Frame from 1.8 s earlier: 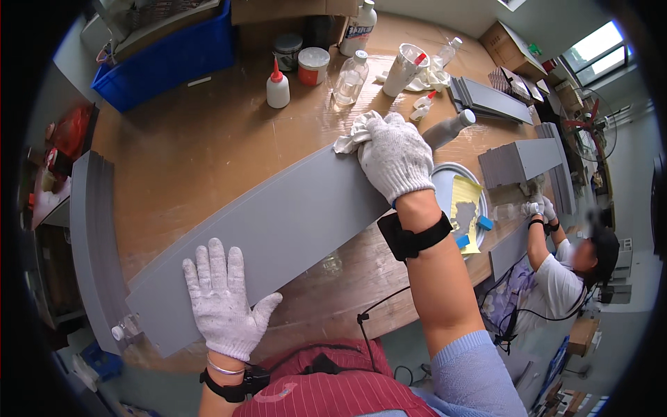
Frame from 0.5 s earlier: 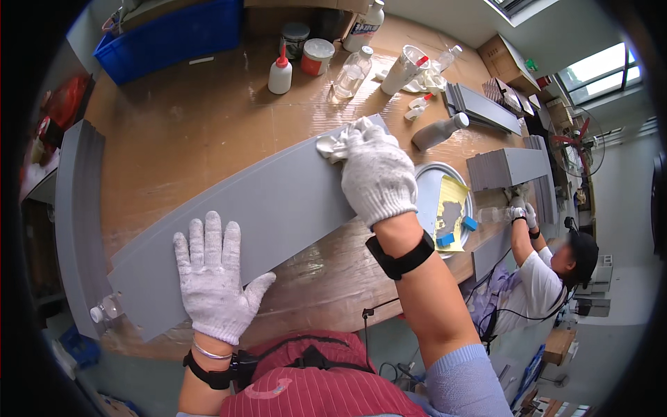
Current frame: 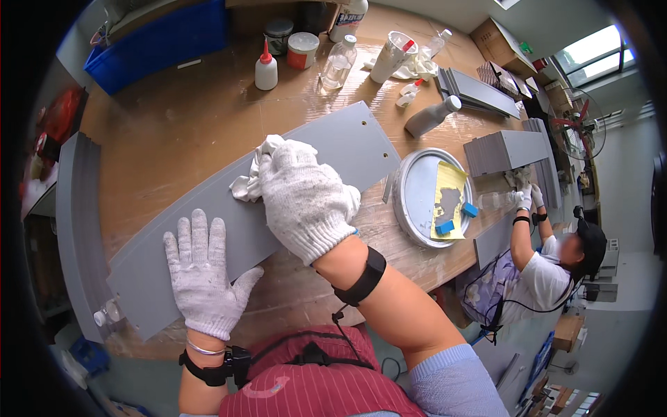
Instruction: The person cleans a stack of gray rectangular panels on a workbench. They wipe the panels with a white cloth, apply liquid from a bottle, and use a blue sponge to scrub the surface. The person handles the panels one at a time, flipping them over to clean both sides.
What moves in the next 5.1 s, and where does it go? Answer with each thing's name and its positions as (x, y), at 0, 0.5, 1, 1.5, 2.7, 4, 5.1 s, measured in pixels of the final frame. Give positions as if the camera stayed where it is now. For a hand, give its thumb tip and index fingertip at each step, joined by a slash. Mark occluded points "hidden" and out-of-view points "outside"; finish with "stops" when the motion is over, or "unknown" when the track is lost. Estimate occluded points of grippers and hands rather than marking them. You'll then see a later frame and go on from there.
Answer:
white cloth: (253, 175) (290, 201) (334, 149) (306, 146) (301, 144) (314, 177) (306, 255)
long gray panel: (250, 214) (250, 214) (250, 214) (222, 242) (221, 251) (223, 215) (190, 250)
left hand: (255, 272)/(214, 223) (253, 272)/(215, 223) (261, 268)/(222, 220) (141, 307)/(118, 286) (147, 321)/(129, 289) (127, 310)/(115, 291) (138, 310)/(127, 286)
right hand: (283, 170)/(286, 148) (313, 205)/(313, 175) (357, 152)/(362, 125) (308, 161)/(320, 135) (280, 159)/(301, 145) (351, 143)/(353, 113) (311, 252)/(319, 232)

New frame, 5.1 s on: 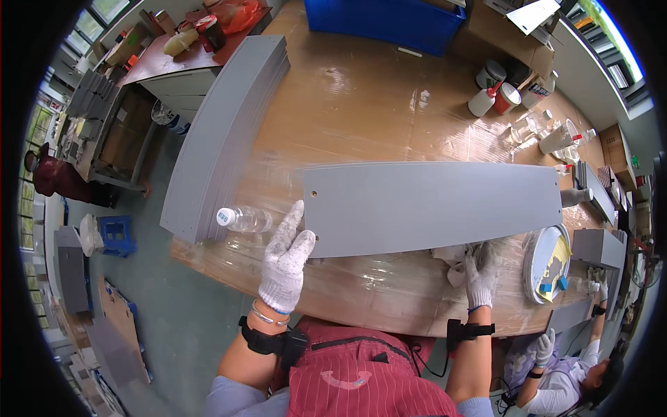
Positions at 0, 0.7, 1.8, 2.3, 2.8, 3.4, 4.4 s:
white cloth: (454, 261) (470, 165) (334, 278) (338, 186) (346, 190) (408, 176) (556, 177)
long gray panel: (438, 206) (435, 197) (453, 192) stops
left hand: (306, 233)/(301, 203) (346, 240)/(336, 203) (320, 263)/(320, 225) (314, 245)/(306, 213) (319, 237)/(309, 204) (360, 195)/(347, 160) (302, 187)/(296, 154)
right hand: (462, 260)/(473, 246) (458, 182)/(463, 159) (327, 296)/(322, 264) (353, 207)/(357, 178) (359, 212)/(367, 185) (408, 187)/(405, 171) (549, 179)/(547, 175)

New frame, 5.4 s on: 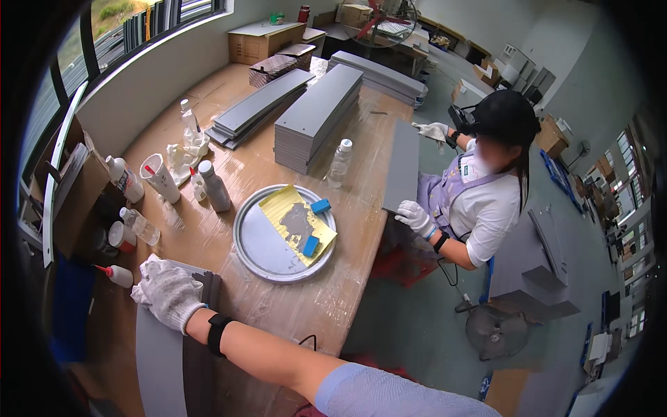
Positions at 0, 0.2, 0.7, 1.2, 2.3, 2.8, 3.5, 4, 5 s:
white cloth: (146, 284) (148, 278) outside (279, 371) (275, 366) (278, 365) (180, 321) (158, 401) (144, 353)
small clear bottle with white cap: outside outside outside outside (155, 371) outside outside outside outside
left hand: outside outside outside outside (153, 389)/(145, 380) outside outside outside outside
right hand: (139, 291)/(152, 283) (141, 298)/(151, 292) outside (291, 385)/(276, 354) (287, 369)/(265, 351) (282, 367)/(272, 355) (176, 328)/(169, 312) (166, 398)/(155, 391) (153, 347)/(137, 338)

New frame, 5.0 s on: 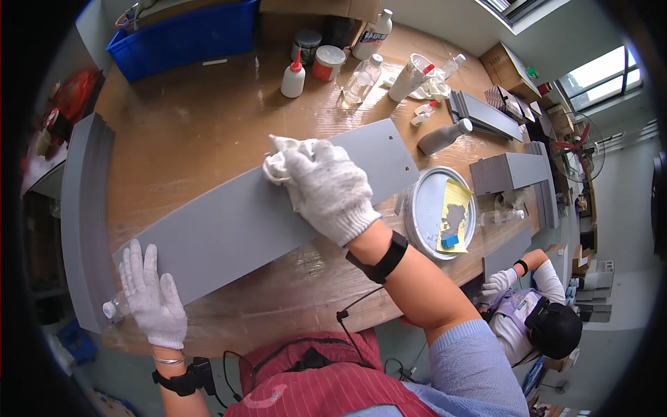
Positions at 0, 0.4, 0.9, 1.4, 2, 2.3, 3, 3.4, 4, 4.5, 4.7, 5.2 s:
white cloth: (281, 161) (438, 125) (190, 216) (261, 155) (339, 122) (136, 241) (369, 264) (247, 314) (240, 350) (125, 289) (151, 255) (466, 170)
long gray panel: (261, 217) (261, 217) (261, 217) (261, 217) (261, 217) (261, 217) (261, 217) (261, 217) (264, 237) (267, 218) (277, 213) (263, 221)
left hand: (164, 276)/(150, 246) (164, 274)/(151, 244) (163, 271)/(151, 242) (140, 278)/(128, 255) (142, 278)/(127, 254) (136, 280)/(122, 258) (135, 291)/(128, 276) (145, 300)/(134, 282) (161, 326)/(158, 298) (128, 279)/(142, 263) (132, 277)/(142, 260) (130, 282)/(135, 266)
right hand: (304, 170)/(297, 144) (445, 117)/(443, 100) (197, 244)/(192, 207) (261, 172)/(268, 154) (323, 128)/(334, 127) (163, 257)/(152, 227) (380, 229)/(377, 223) (262, 264)/(255, 270) (247, 293)/(250, 298) (143, 322)/(130, 298) (170, 274)/(163, 241) (451, 163)/(457, 157)

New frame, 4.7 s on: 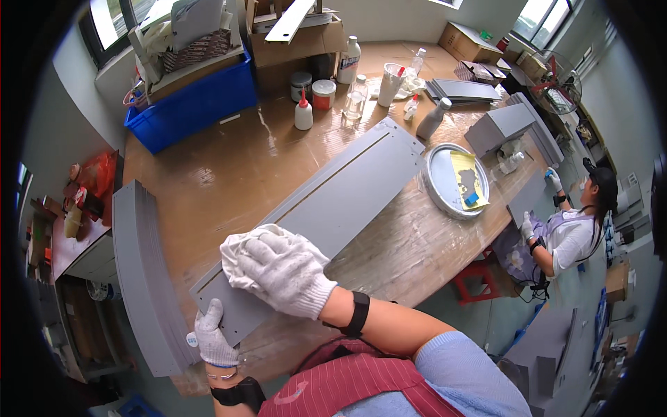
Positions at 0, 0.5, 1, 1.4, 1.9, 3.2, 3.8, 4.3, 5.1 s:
white cloth: (244, 256) (454, 131) (314, 188) (451, 146) (267, 243) (345, 300) (353, 299) stops
long gray panel: (328, 214) (317, 227) (311, 243) (321, 240) (297, 242) (312, 236) (321, 235) (320, 229) (146, 318)
left hand: (216, 299)/(221, 285) (213, 307)/(212, 295) (212, 316)/(211, 305) (207, 329)/(210, 316) (189, 346)/(219, 313) (231, 324)/(216, 307) (216, 332)/(205, 325) (226, 324)/(216, 312) (233, 314)/(222, 300)
right hand: (259, 277)/(248, 249) (441, 130)/(444, 125) (334, 182)/(332, 161) (451, 118)/(445, 112) (266, 284)/(248, 256) (357, 302)/(359, 287) (414, 182)/(418, 182) (419, 174)/(420, 171) (372, 177)/(371, 173)

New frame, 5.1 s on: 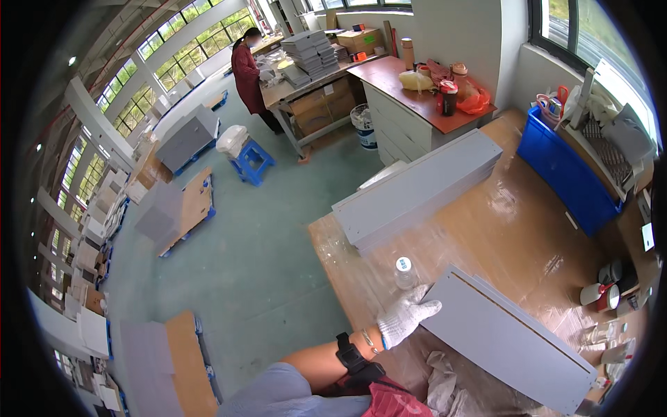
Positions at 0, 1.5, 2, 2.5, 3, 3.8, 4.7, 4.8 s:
long gray panel: (511, 342) (497, 325) stops
left hand: (439, 304)/(444, 287) (434, 324)/(443, 302) (433, 325)/(445, 307) (433, 325)/(444, 306) (433, 323)/(446, 306) (434, 322)/(446, 305) (431, 333)/(445, 311) (432, 334)/(445, 312)
right hand: (544, 380)/(547, 377) (452, 318)/(455, 300) (450, 323)/(448, 304) (447, 321)/(447, 303) (456, 300)/(460, 278) (458, 291)/(455, 267) (452, 313)/(450, 294) (445, 322)/(440, 304)

